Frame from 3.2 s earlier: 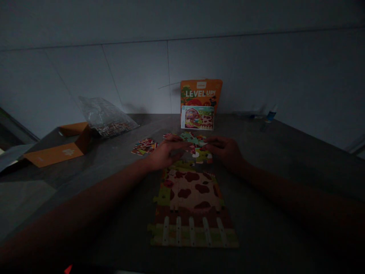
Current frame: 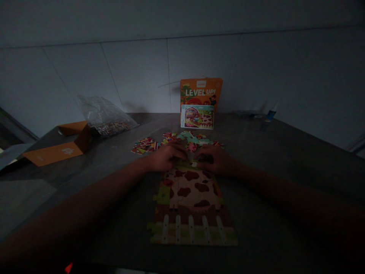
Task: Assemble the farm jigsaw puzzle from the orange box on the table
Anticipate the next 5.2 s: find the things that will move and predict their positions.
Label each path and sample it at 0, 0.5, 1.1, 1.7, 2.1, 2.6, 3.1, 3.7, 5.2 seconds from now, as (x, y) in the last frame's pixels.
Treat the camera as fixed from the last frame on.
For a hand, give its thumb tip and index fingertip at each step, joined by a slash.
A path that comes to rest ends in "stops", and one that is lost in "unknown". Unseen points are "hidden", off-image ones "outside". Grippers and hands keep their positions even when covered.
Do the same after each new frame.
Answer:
red barn roof puzzle piece: (219, 144) (219, 144) (219, 144) (219, 144) (219, 144) (219, 144) (218, 143) (218, 143) (190, 144)
left hand: (177, 159)/(191, 166) (171, 156)/(182, 161) (171, 157)/(184, 163) (172, 157)/(184, 163) (172, 157)/(184, 164) (173, 157)/(184, 163) (175, 159)/(189, 165) (179, 161)/(188, 156) (184, 151)/(188, 136)
right hand: (197, 166)/(194, 160) (197, 166)/(195, 161) (204, 161)/(195, 160) (206, 161)/(198, 162) (205, 162)/(200, 163) (205, 162)/(200, 163) (207, 154)/(203, 156) (215, 146)/(216, 141) (207, 148)/(202, 145)

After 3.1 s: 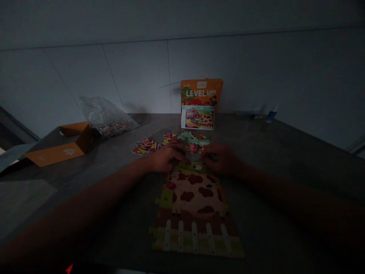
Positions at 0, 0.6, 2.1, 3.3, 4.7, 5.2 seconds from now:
red barn roof puzzle piece: (219, 144) (218, 143) (191, 145) (174, 140) (172, 138) (172, 138)
left hand: (176, 160)/(189, 165) (180, 162)/(188, 157) (185, 151)/(189, 136) (169, 143)/(171, 133) (187, 165)/(197, 160) (187, 165)/(195, 160)
right hand: (208, 155)/(204, 156) (215, 146)/(216, 141) (207, 149)/(203, 145) (210, 150)/(208, 145) (204, 152)/(207, 141) (205, 150)/(206, 142)

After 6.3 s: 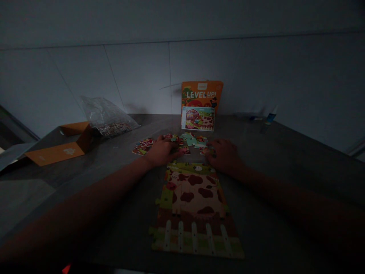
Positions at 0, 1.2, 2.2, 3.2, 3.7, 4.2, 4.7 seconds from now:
pink pig puzzle piece: (184, 150) (197, 151) (195, 148) hidden hidden (163, 144) hidden
pale blue puzzle piece with red corner: hidden hidden hidden (216, 144) (219, 138) (199, 158) (196, 150)
left hand: (184, 153)/(179, 152) (194, 159)/(193, 148) (191, 156)/(187, 154) (170, 145)/(168, 142) (180, 150)/(186, 142) (194, 165)/(197, 152) (194, 162)/(189, 156)
right hand: (206, 152)/(207, 146) (202, 155)/(203, 158) (198, 157)/(199, 152) (213, 149)/(216, 141) (216, 143)/(217, 134) (199, 155)/(200, 140) (199, 158)/(198, 138)

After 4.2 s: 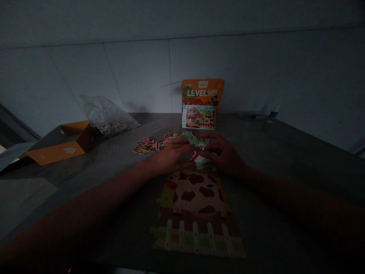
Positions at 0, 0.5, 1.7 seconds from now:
pale blue puzzle piece with red corner: (200, 157) (197, 148) (202, 144)
left hand: (195, 163)/(198, 151) (195, 161)/(190, 155) (175, 144)/(172, 143)

